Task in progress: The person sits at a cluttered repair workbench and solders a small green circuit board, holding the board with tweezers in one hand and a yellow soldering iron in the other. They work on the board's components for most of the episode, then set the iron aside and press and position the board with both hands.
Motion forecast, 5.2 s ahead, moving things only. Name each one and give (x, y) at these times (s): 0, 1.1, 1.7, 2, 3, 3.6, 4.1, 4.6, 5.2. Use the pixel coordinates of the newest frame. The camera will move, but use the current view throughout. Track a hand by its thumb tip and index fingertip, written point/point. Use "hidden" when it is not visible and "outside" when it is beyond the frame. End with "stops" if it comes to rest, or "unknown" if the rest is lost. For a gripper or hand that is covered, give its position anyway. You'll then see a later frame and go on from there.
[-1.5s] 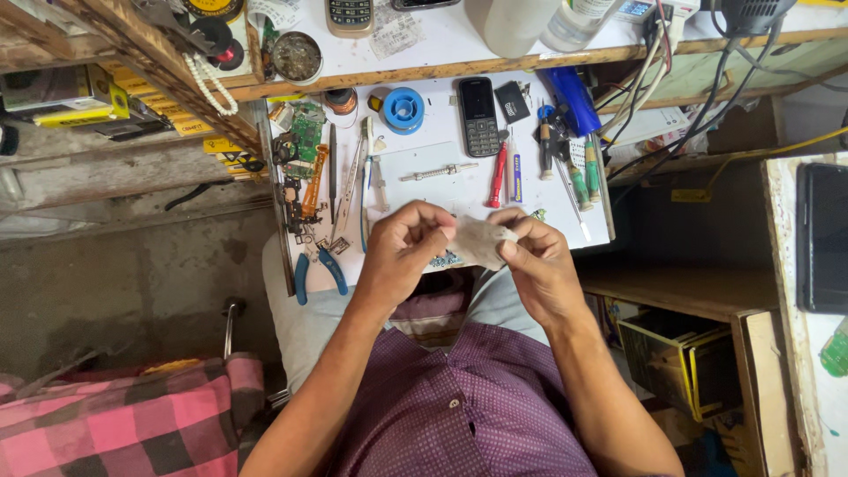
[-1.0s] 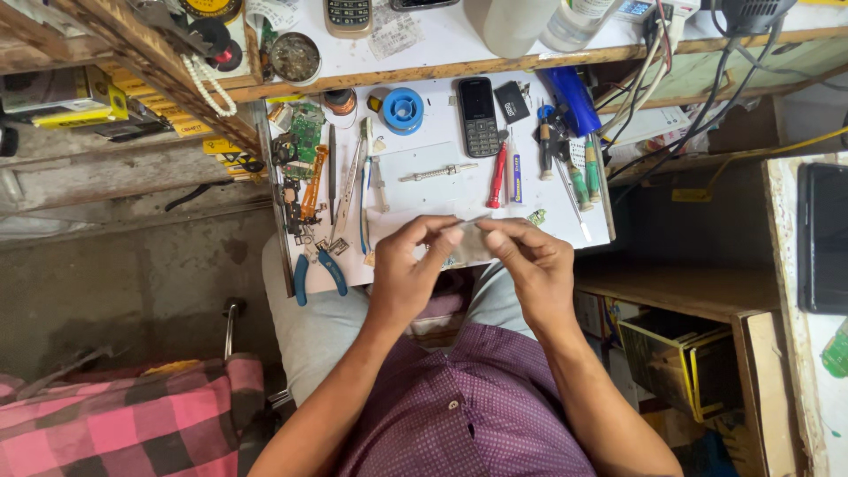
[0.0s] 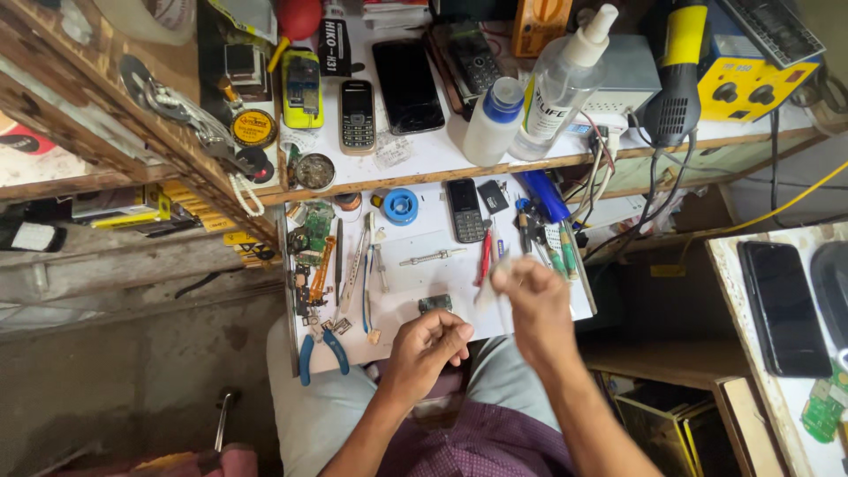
small whitish cleaning cloth: (496, 281) (512, 85) hidden hidden (458, 333) (459, 334) (451, 328) (447, 327) (456, 350)
small green circuit board: (436, 309) (436, 309) (436, 309) (432, 327) (427, 320) stops
left hand: (466, 331)/(465, 337) (451, 333)/(452, 337) (425, 350)/(410, 320) (434, 350)/(427, 306) (434, 348)/(430, 305) stops
right hand: (498, 274)/(500, 264) (545, 111)/(510, 94) unknown

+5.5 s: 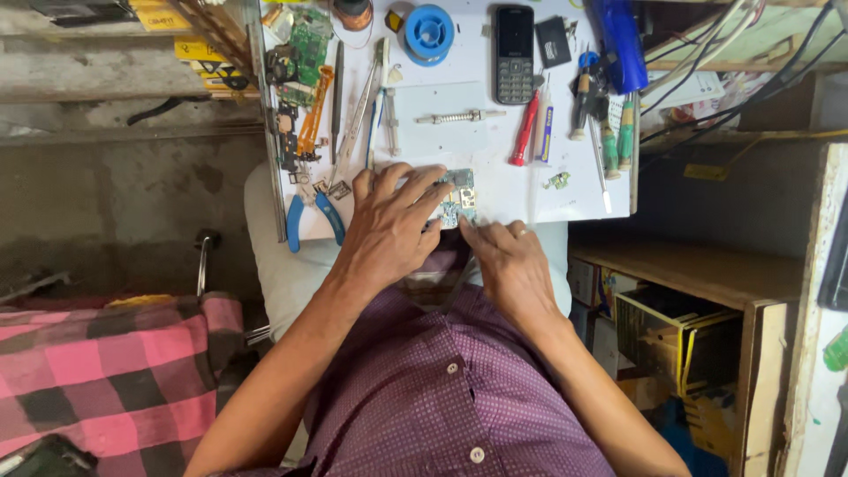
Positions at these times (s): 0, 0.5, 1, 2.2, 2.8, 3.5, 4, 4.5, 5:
small whitish cleaning cloth: (462, 219) (456, 226) (451, 205) (449, 209) (454, 232) (445, 215) (472, 213) (468, 212) (448, 207)
right hand: (482, 247)/(460, 217) (480, 257)/(456, 223) (469, 247)/(453, 209) (470, 242)/(451, 209) (478, 257)/(454, 223) (467, 254)/(448, 213) (487, 250)/(469, 214) (487, 246)/(471, 209) (460, 242)/(450, 208)

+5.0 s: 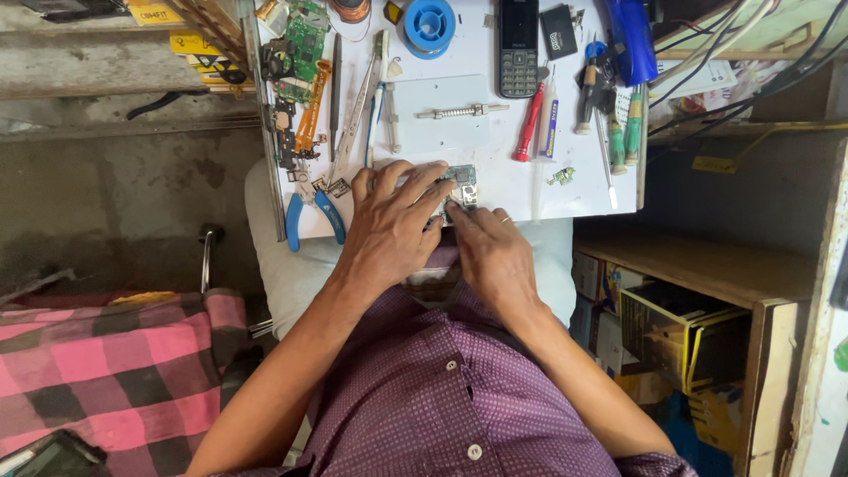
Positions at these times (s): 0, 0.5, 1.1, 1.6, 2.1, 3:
small whitish cleaning cloth: (450, 203) (449, 212) (485, 210) (494, 205) (475, 191) (472, 207)
right hand: (463, 238)/(452, 204) (465, 251)/(448, 214) (505, 248)/(490, 215) (496, 219)/(494, 208) (480, 213)/(476, 196) (488, 237)/(471, 208)

